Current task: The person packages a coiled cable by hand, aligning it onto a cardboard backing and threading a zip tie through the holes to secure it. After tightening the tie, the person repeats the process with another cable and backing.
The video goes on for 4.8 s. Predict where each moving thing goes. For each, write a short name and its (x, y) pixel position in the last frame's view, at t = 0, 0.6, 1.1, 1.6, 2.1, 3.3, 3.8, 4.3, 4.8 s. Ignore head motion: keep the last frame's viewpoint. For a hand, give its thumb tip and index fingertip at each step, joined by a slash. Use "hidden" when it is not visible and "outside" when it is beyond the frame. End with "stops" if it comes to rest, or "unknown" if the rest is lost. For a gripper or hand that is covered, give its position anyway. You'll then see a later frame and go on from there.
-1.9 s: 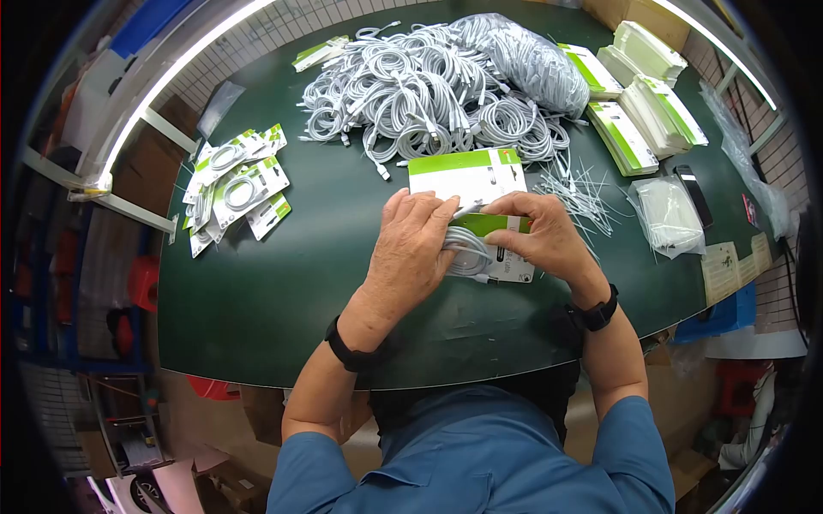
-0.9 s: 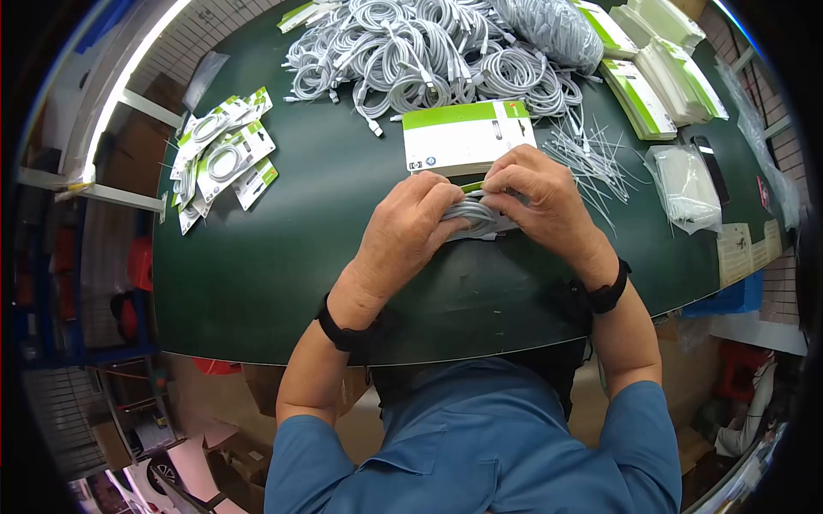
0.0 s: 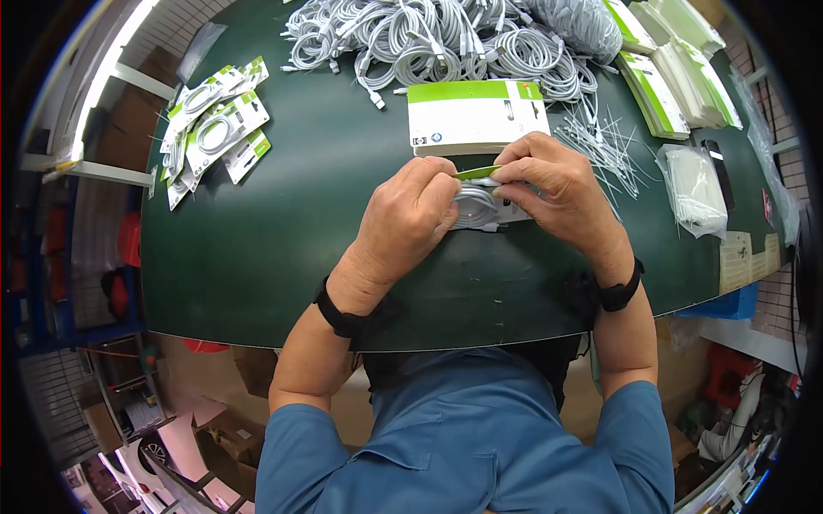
green and white cardboard backing card: (486, 195) (531, 215) (529, 214) (537, 213) (533, 212) (540, 229) (539, 233) (541, 236) (540, 240)
coiled white USB cable: (472, 207) (499, 223) (503, 224) (515, 223) (505, 220) (509, 235) (513, 239) stops
white zip tie: hidden hidden hidden hidden (604, 128) (529, 177) (542, 177) (528, 181) (518, 189)
left hand: (445, 196)/(450, 188) (476, 215)/(479, 207) (478, 212)/(476, 206) (487, 210)/(484, 207) (481, 211)/(486, 204) (483, 227)/(492, 218) (485, 231)/(500, 220) (487, 234)/(499, 226) (486, 237)/(498, 230)
right hand: (503, 195)/(501, 180) (589, 164)/(590, 152) (572, 157)/(580, 154) (585, 143)/(585, 138) (605, 108)/(600, 101) (547, 122)/(540, 135) (548, 133)/(544, 138) (534, 143)/(530, 147) (523, 157)/(521, 160)

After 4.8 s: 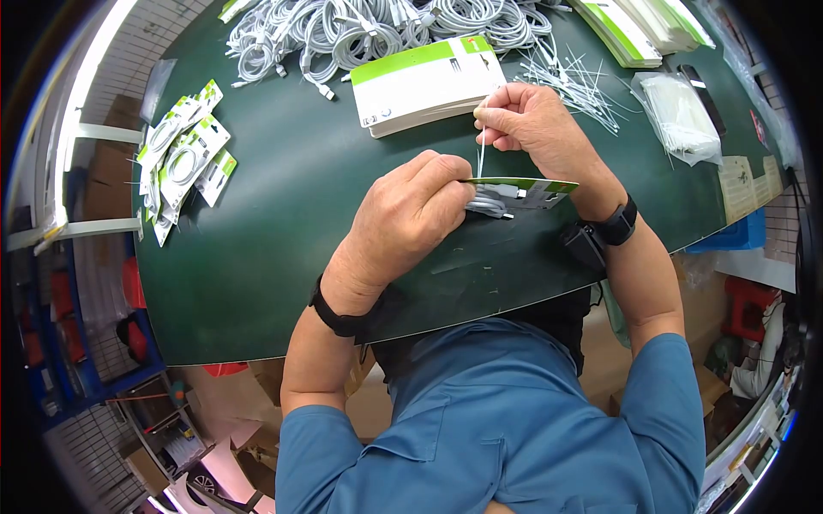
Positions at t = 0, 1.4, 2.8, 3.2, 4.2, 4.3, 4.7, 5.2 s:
green and white cardboard backing card: (512, 194) (515, 193) (466, 208) (467, 210) (468, 208) (469, 207) (469, 204) (464, 201)
coiled white USB cable: (484, 204) (489, 209) (462, 200) (464, 202) (469, 198) (469, 197) (467, 195) (462, 195)
white zip tie: (482, 146) hidden (429, 142) (432, 139) (435, 128) (435, 128) (432, 150) (438, 154)
left hand: (455, 203)/(461, 192) (459, 195)/(462, 193) (435, 181)/(435, 171) (435, 185)/(439, 173) (436, 182)/(441, 166) (436, 183)/(443, 166) (434, 178)/(442, 160) (440, 174)/(450, 155)
right hand: (479, 112)/(479, 116) (469, 160)/(455, 161) (444, 157)/(440, 144) (441, 152)/(449, 147) (428, 122)/(436, 113) (430, 123)/(437, 114) (431, 142)/(414, 133) (460, 177)/(436, 169)

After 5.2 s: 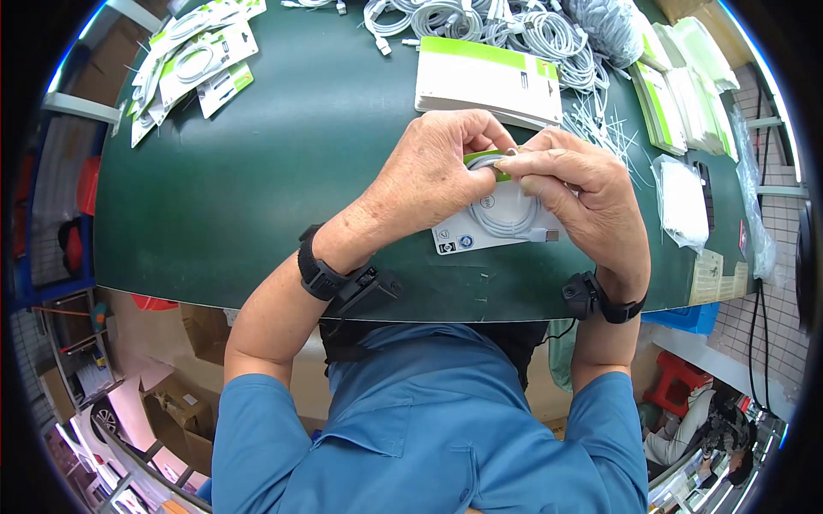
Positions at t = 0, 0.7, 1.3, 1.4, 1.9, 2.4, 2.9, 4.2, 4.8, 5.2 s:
green and white cardboard backing card: (502, 206) (496, 189) (491, 190) (492, 190) (491, 190) (492, 191) (494, 191) (486, 193) (487, 195) (481, 206)
coiled white USB cable: (502, 199) (488, 186) (484, 187) (485, 187) (485, 188) (485, 189) (487, 190) (481, 191) (482, 194) (479, 202)
white zip tie: (512, 153) (508, 158) (505, 159) (505, 158) (503, 160) (505, 162) (507, 161) (501, 167) (501, 167) (492, 169)
left hand: (490, 172)/(504, 158) (465, 162)/(492, 148) (462, 160)/(489, 146) (463, 161)/(489, 147) (463, 163)/(488, 150) (465, 165)/(490, 151) (466, 164)/(492, 151) (458, 165)/(484, 153) (463, 168)/(486, 156) (467, 172)/(486, 162)
right hand: (522, 183)/(506, 166) (514, 182)/(525, 182) (505, 181)/(523, 187) (505, 181)/(521, 187) (509, 187)/(521, 188) (507, 184)/(517, 185) (506, 181)/(523, 185) (499, 186)/(526, 193) (499, 186)/(519, 193) (495, 204)/(502, 203)

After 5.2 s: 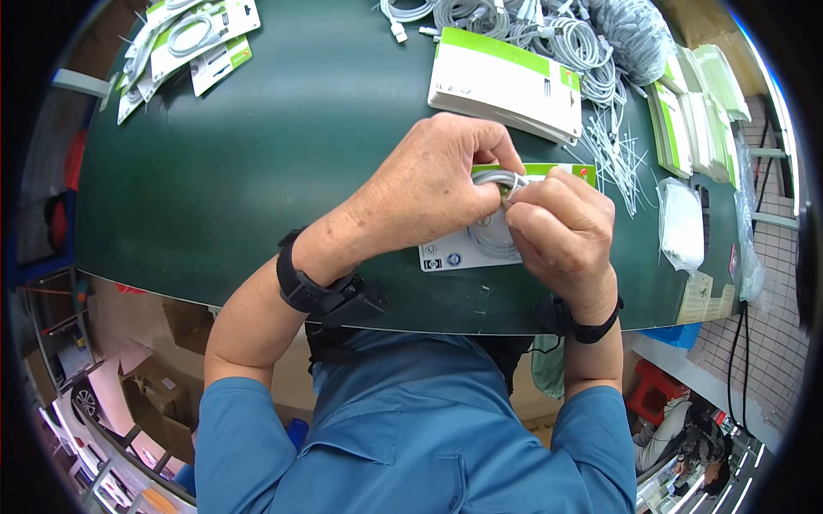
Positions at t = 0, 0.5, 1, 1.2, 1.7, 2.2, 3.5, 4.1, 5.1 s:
green and white cardboard backing card: (495, 221) (535, 202) (569, 236) (558, 238) (545, 245) (552, 253) (533, 131) (535, 131) (532, 139)
coiled white USB cable: (494, 216) (506, 204) (539, 236) (535, 236) (530, 248) (541, 259) (521, 148) (517, 157) (522, 163)
left hand: (486, 183)/(505, 174) (481, 179)/(513, 165) (497, 205)/(535, 196) (499, 212)/(527, 208) (490, 227)/(532, 227) (521, 245)/(548, 229) (506, 118)/(492, 83) (507, 129)/(523, 111) (505, 92)/(492, 56)
right hand: (512, 222)/(522, 222) (659, 163)/(653, 159) (536, 180)/(518, 187) (521, 184)/(503, 194) (522, 163)/(515, 177) (526, 149)/(522, 168) (556, 157)/(530, 130) (554, 164)/(526, 141) (574, 149)/(536, 131)

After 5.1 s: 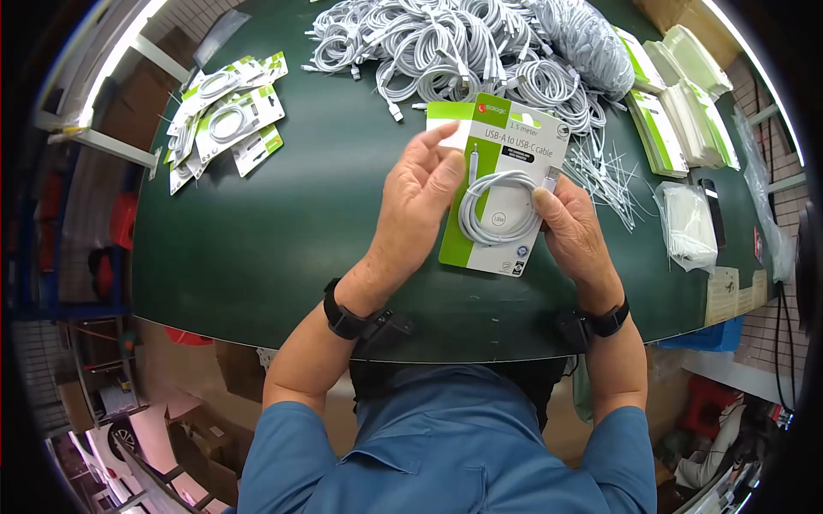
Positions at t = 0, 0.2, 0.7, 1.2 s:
green and white cardboard backing card: (503, 186) (504, 188) (503, 193) (544, 161)
coiled white USB cable: (499, 208) (498, 210) (500, 217) (528, 189)
left hand: (461, 158)/(456, 127) (491, 190)/(484, 134) (507, 201)/(509, 162) (512, 210)/(507, 192)
right hand: (535, 186)/(509, 178) (530, 188)/(506, 179) (529, 192)/(508, 175) (574, 185)/(548, 150)

